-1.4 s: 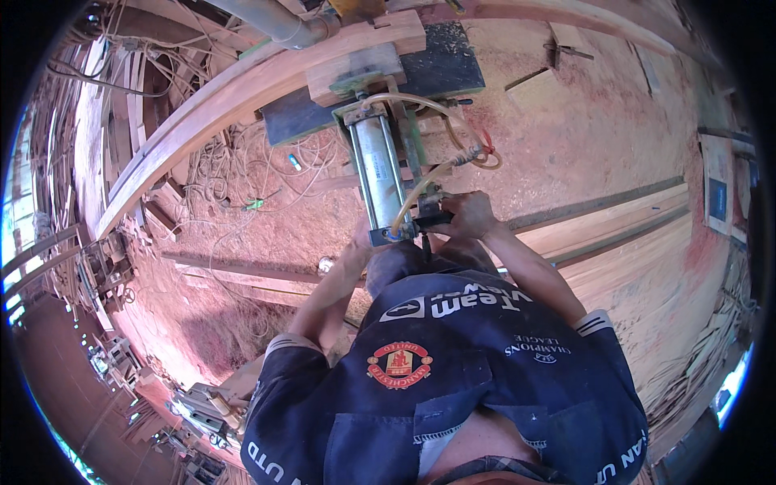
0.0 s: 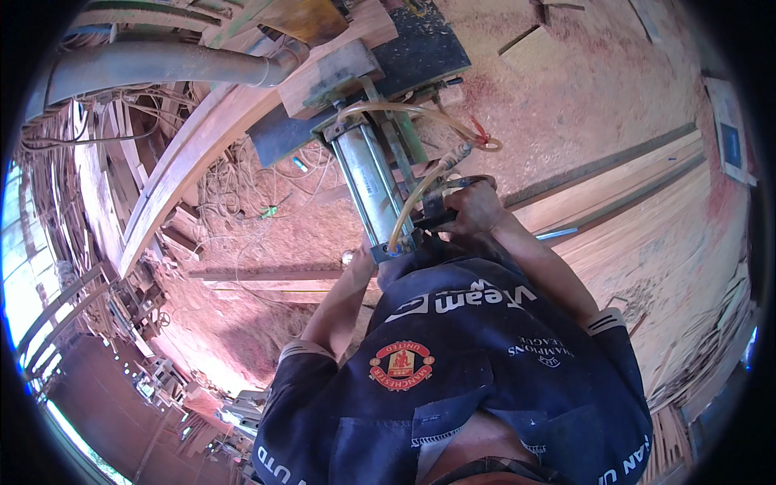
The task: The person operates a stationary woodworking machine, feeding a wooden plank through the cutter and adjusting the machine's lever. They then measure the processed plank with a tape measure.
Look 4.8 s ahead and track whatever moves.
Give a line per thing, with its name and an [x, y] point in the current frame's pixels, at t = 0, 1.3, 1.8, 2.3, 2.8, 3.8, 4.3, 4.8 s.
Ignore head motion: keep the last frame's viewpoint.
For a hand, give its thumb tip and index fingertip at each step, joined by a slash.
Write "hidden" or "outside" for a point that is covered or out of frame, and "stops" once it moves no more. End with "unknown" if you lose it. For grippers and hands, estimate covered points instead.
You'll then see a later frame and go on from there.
sliding machine carriage with pneumatic clamp: [367, 176] [373, 164] [376, 164] [382, 166] [382, 168] [381, 167] [380, 165] [378, 160]
right hand: [438, 231]/[455, 211] [430, 230]/[457, 207] [432, 228]/[455, 206] [448, 220]/[467, 201] [449, 220]/[467, 202] [449, 218]/[466, 202] [449, 216]/[467, 201] [444, 217]/[457, 194]

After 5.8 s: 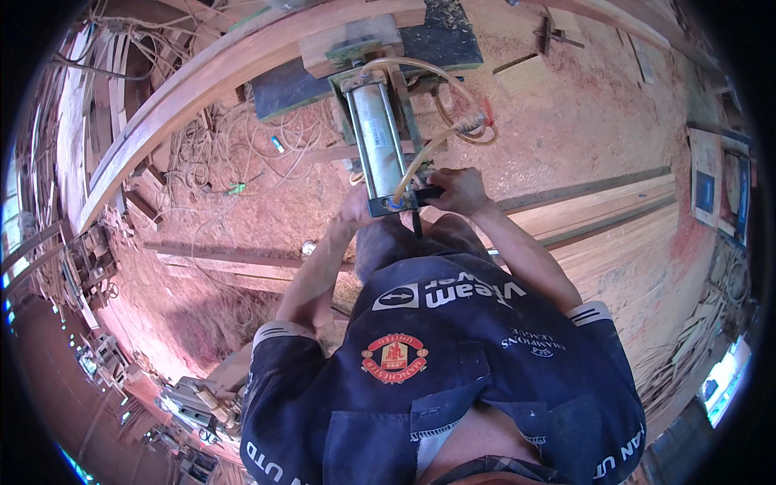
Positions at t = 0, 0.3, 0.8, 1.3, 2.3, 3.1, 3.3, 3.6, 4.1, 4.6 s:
black handwheel: [424, 194] [427, 193] [430, 193] [432, 193] [435, 199] [438, 195] stops
sliding machine carriage with pneumatic clamp: [376, 133] [381, 136] [384, 136] [384, 138] [386, 144] [393, 141] stops
left hand: [385, 201]/[391, 187] [390, 208]/[391, 187] [394, 210]/[390, 192] [396, 213]/[393, 191] [396, 216]/[394, 196] [404, 208]/[390, 200] [406, 209]/[392, 199] [405, 211]/[394, 197] [399, 209]/[388, 203] [405, 207]/[395, 198]

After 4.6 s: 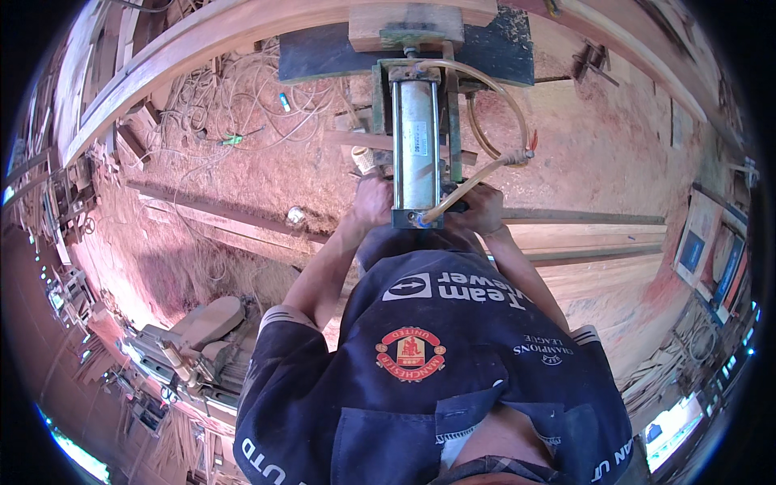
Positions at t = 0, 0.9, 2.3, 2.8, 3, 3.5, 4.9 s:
black handwheel: [453, 206] [454, 205] [422, 191] [425, 193] [424, 193] [434, 194] [435, 189]
sliding machine carriage with pneumatic clamp: [416, 138] [416, 137] [380, 120] stops
long wooden plank: [233, 27] [233, 24] [272, 7] [275, 9] [275, 9] [274, 11] [250, 19]
left hand: [412, 205]/[403, 193] [412, 204]/[405, 191] [397, 211]/[399, 191] [395, 215]/[397, 193] [396, 213]/[398, 192] [412, 208]/[412, 183] [398, 194]/[408, 187]
right hand: [439, 214]/[459, 198] [446, 208]/[461, 197] [429, 200]/[442, 181] [430, 201]/[445, 182] [430, 201]/[444, 182] [443, 207]/[457, 190] [443, 202]/[467, 194]

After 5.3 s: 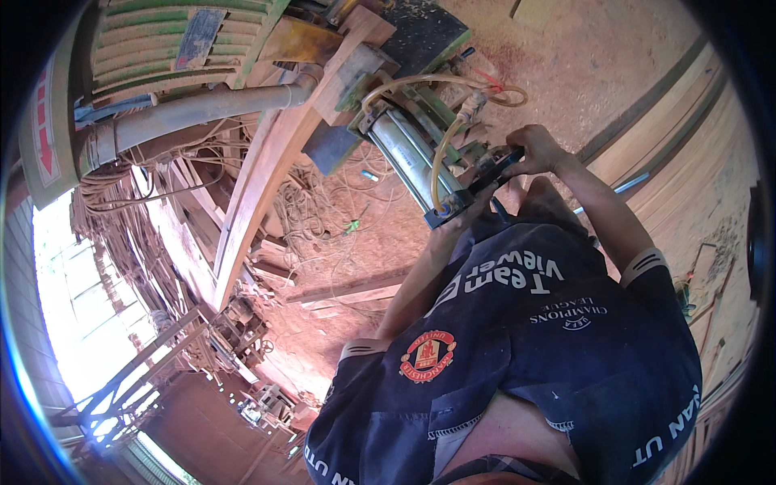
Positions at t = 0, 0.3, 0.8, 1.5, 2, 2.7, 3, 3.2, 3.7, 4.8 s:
sliding machine carriage with pneumatic clamp: [407, 154] [406, 157] [403, 157] [406, 156] [406, 158] [403, 163] [401, 162] [401, 161] [403, 160] [398, 169]
left hand: [495, 186]/[488, 174] [499, 183]/[487, 172] [499, 184]/[486, 174] [486, 193]/[482, 183] [494, 187]/[484, 171] [493, 189]/[482, 176] [494, 187]/[483, 174] [491, 189]/[483, 179] [485, 196]/[475, 184] [480, 200]/[467, 184]
right hand: [507, 175]/[520, 151] [517, 169]/[527, 145] [518, 166]/[528, 147] [508, 174]/[523, 152] [508, 176]/[522, 150] [513, 173]/[522, 147] [521, 166]/[530, 145] [518, 164]/[530, 145] [509, 175]/[525, 152] [507, 178]/[520, 148]

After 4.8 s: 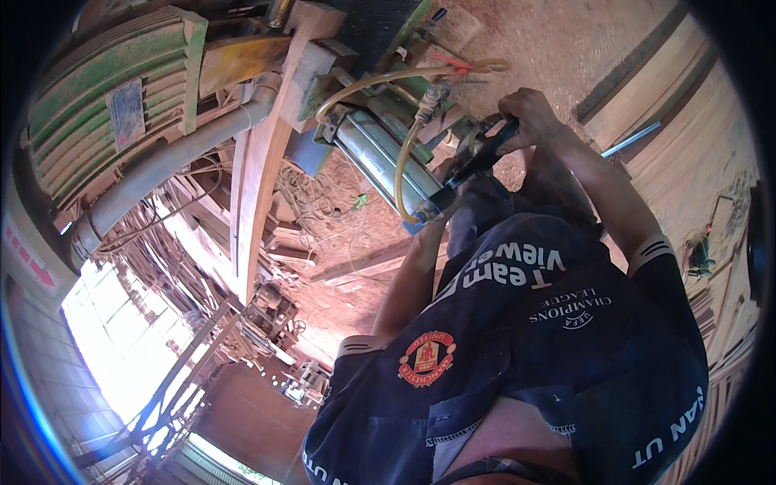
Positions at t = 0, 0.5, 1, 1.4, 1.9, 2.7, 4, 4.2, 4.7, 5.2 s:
right hand: [499, 152]/[511, 117] [500, 150]/[513, 117] [510, 137]/[520, 114] [504, 144]/[514, 118] [503, 152]/[513, 118] [503, 160]/[503, 122] [515, 141]/[518, 111] [516, 141]/[520, 110] [514, 145]/[521, 111] [514, 147]/[521, 110]

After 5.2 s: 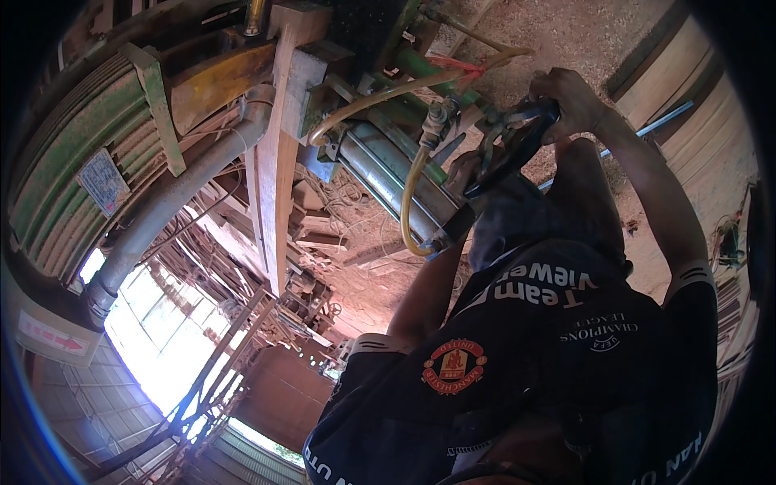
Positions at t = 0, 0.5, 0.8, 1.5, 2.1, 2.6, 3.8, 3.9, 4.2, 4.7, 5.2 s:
black handwheel: [512, 145] [513, 146] [519, 141] [524, 134] [526, 131] [523, 131] [527, 131] [527, 132] [515, 141] [505, 150] [508, 141]
sliding machine carriage with pneumatic clamp: [392, 177] [392, 177] [394, 174] [414, 152] [414, 150] [416, 147] [426, 133] [426, 133] [418, 133] [410, 144] [421, 128]
long wooden plank: [276, 173] [274, 174] [274, 176] [266, 190] stops
left hand: [487, 174]/[478, 158] [491, 183]/[479, 157] [503, 176]/[484, 153] [491, 154]/[485, 134] [488, 154]/[478, 131] [490, 152]/[478, 130] [499, 160]/[481, 135] [500, 159]/[482, 133] [492, 169]/[477, 146] [488, 166]/[468, 141] [491, 168]/[485, 159]
right hand: [541, 145]/[548, 100] [544, 147]/[549, 100] [555, 139]/[535, 98] [555, 135]/[547, 92] [558, 125]/[545, 92] [551, 130]/[548, 90] [556, 128]/[552, 91] [555, 128]/[551, 92] [534, 143]/[528, 108] [512, 160]/[514, 137] [528, 129]/[517, 116]

